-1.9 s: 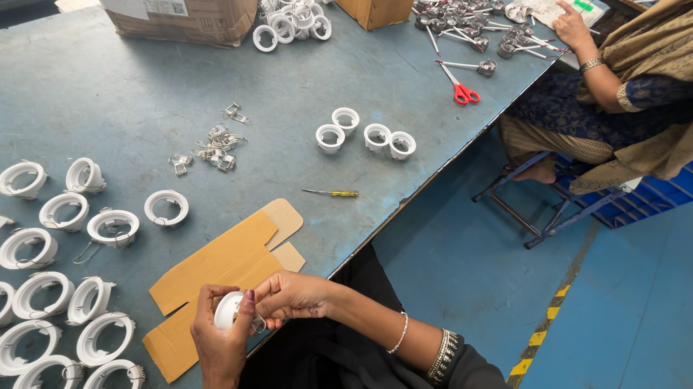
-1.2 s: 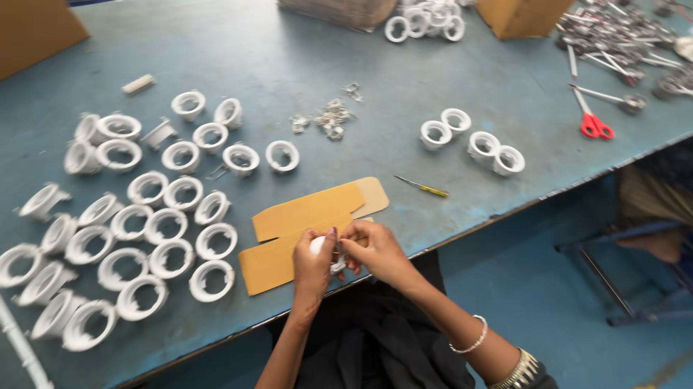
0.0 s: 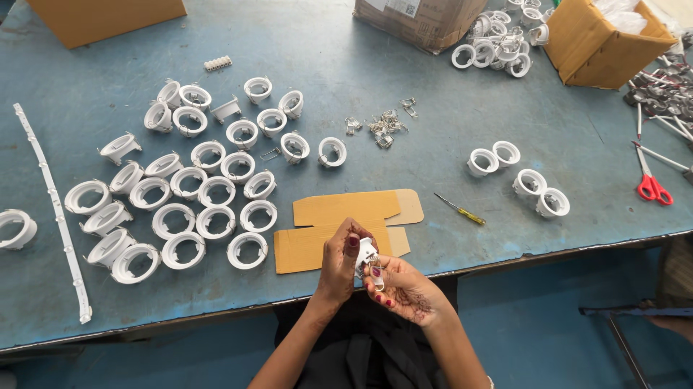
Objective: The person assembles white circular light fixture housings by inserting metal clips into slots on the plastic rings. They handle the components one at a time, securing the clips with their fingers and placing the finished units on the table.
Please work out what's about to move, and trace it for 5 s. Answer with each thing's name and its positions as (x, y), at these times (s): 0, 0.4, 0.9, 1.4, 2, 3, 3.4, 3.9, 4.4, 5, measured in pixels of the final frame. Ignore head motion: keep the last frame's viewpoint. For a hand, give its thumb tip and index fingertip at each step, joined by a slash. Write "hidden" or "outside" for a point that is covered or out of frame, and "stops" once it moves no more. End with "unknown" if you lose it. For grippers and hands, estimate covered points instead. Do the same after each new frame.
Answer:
white plastic ring housing: (364, 257) (362, 256) (356, 255) (363, 267) (363, 274) (361, 224) (360, 224) (368, 224) (372, 228) (361, 210)
metal spring clip: (376, 274) (379, 279) (367, 265) (372, 246) (376, 252) (375, 216) (374, 216) (382, 218) (385, 220) (372, 201)
left hand: (356, 238)/(367, 243) (390, 261)/(366, 244) (375, 245)/(357, 239) (366, 233)/(371, 247) (374, 247)/(388, 268) (375, 207)/(373, 221) (374, 207)/(373, 221) (375, 216)/(377, 215) (379, 226)/(377, 219) (364, 202)/(364, 196)
right hand: (377, 271)/(368, 272) (380, 266)/(369, 269) (371, 251)/(365, 257) (377, 248)/(381, 249) (381, 253)/(378, 253) (379, 217)/(384, 225) (376, 218)/(384, 224) (387, 218)/(384, 220) (390, 218)/(391, 217) (380, 211)/(374, 201)

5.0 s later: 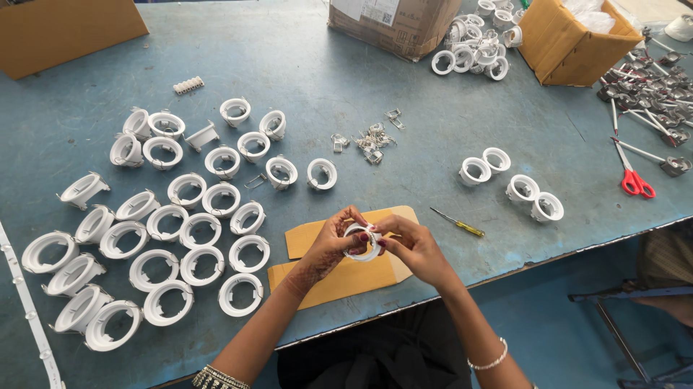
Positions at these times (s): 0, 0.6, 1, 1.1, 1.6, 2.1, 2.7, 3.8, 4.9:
white plastic ring housing: (361, 242) (336, 223) (350, 237) (356, 237) (313, 208) (278, 198) (274, 205) stops
white plastic ring housing: (474, 171) (474, 171) (474, 171) (474, 171) (474, 171) (474, 174) (356, 220) (361, 248) (361, 248)
metal spring clip: (340, 143) (336, 140) (367, 190) (371, 205) (390, 238) (445, 223) stops
metal spring clip: hidden hidden hidden hidden hidden hidden (376, 160) (371, 205) (385, 218)
metal spring clip: hidden hidden hidden hidden hidden hidden hidden (378, 208) (382, 183)
left hand: (365, 235)/(362, 227) (321, 198)/(329, 202) (347, 208)/(355, 209) (353, 214)/(361, 212) (319, 224)/(328, 207) (307, 210)/(303, 192) (364, 217)/(363, 213) (364, 203)/(362, 195) (385, 216)/(383, 215)
right hand: (382, 243)/(374, 232) (337, 149)/(336, 146) (372, 186)/(364, 191) (381, 200)/(372, 203) (396, 229)/(391, 222) (467, 189)/(473, 178) (388, 180)/(385, 178) (366, 213)/(373, 203) (388, 220)/(387, 219)

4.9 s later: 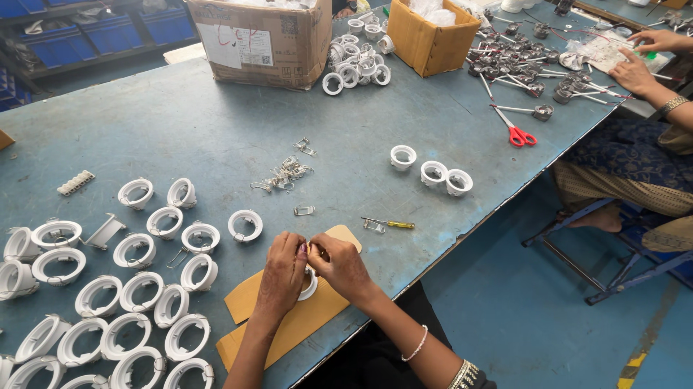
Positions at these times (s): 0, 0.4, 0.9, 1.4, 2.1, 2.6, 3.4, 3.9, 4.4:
white plastic ring housing: (304, 283) (304, 283) (299, 281) (317, 260) (308, 257) (297, 271) (310, 282) (311, 284) (316, 287)
metal spring clip: (307, 249) (305, 254) (324, 270) (346, 265) (335, 257) (331, 263) (329, 294) (328, 299) (333, 306)
left hand: (304, 247)/(305, 246) (302, 247)/(299, 253) (303, 300)/(298, 260) (327, 268)/(314, 248) (287, 246)/(307, 224) (279, 255)/(297, 244) (291, 268)/(321, 274) (302, 271)/(322, 276) (337, 291)/(325, 290)
right hand: (310, 250)/(310, 248) (311, 256)/(304, 255) (329, 274)/(318, 274) (355, 260)/(345, 259) (344, 262)/(329, 259) (337, 268)/(327, 270) (337, 292)/(326, 297) (337, 296)/(327, 301) (340, 298)/(329, 301)

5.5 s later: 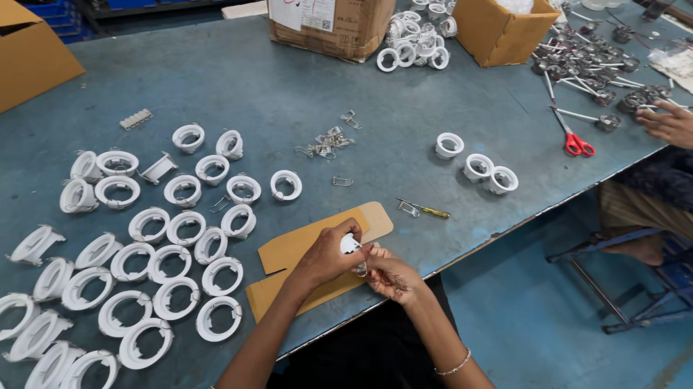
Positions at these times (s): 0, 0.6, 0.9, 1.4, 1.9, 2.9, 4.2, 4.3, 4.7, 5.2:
white plastic ring housing: (350, 245) (333, 239) (332, 246) (335, 250) (335, 257) (329, 240) (346, 237) (345, 239) (339, 235) (337, 233)
metal spring clip: (361, 267) (343, 228) (339, 222) (342, 228) (343, 235) (341, 229) (358, 229) (357, 231) (350, 225) hidden
left hand: (372, 249)/(355, 241) (341, 217)/(337, 213) (338, 218)/(341, 214) (340, 222)/(360, 244) (343, 233)/(351, 252) (338, 223)/(342, 234) (352, 231)/(351, 227) (353, 234)/(350, 228) (343, 228)/(340, 220) (339, 216)/(341, 210)
right hand: (365, 257)/(367, 258) (345, 226)/(350, 229) (347, 227)/(351, 227) (346, 230)/(348, 231) (343, 238)/(339, 234) (345, 231)/(347, 237) (364, 227)/(361, 226) (363, 228)/(361, 228) (358, 229)/(351, 224) (402, 208)/(405, 204)

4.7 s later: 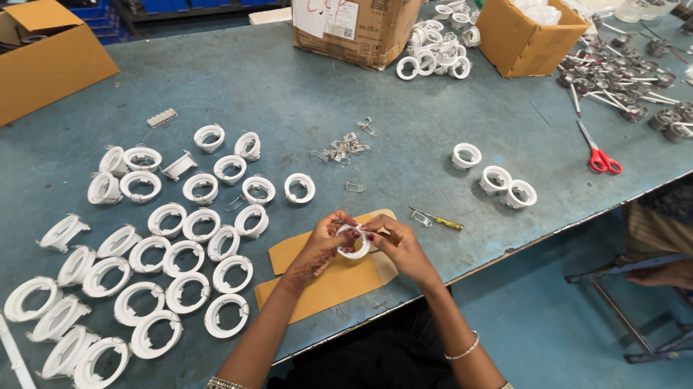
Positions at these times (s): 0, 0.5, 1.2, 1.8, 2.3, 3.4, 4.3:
white plastic ring housing: (352, 241) (350, 239) (350, 259) (348, 257) (346, 256) (354, 227) (348, 245)
metal spring clip: (421, 218) (422, 218) (368, 235) (364, 233) (361, 233) (370, 242) (363, 265)
left hand: (356, 234)/(354, 226) (352, 222)/(355, 217) (365, 231)/(363, 242) (361, 228)/(359, 240) (355, 225)/(356, 237) (345, 218)/(364, 209) (347, 221)/(359, 240)
right hand: (371, 237)/(364, 231) (417, 218)/(420, 214) (374, 239)/(370, 233) (369, 234)/(369, 230) (363, 244)/(362, 232) (382, 244)/(368, 239) (368, 259)/(358, 263)

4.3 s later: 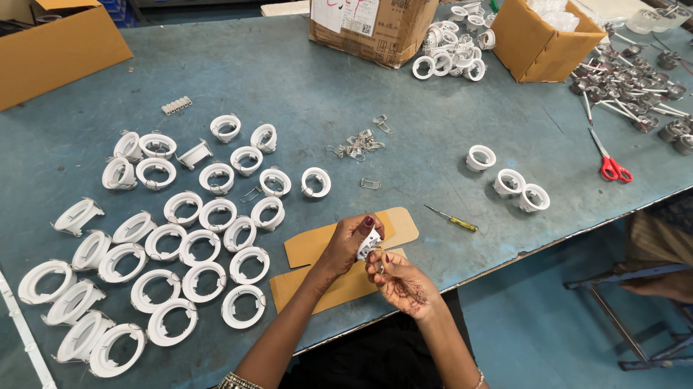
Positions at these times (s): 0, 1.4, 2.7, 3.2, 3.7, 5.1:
metal spring clip: (380, 263) (382, 278) (374, 228) (377, 235) (379, 236) (376, 242)
left hand: (369, 218)/(378, 238) (401, 259)/(386, 252) (372, 220)/(381, 228) (374, 231)/(378, 255) (373, 230)/(375, 235) (374, 237)/(376, 245)
right hand: (385, 257)/(375, 260) (385, 271)/(381, 268) (378, 229)/(379, 234) (381, 235)/(374, 232) (384, 238)/(377, 241) (383, 247)/(383, 247)

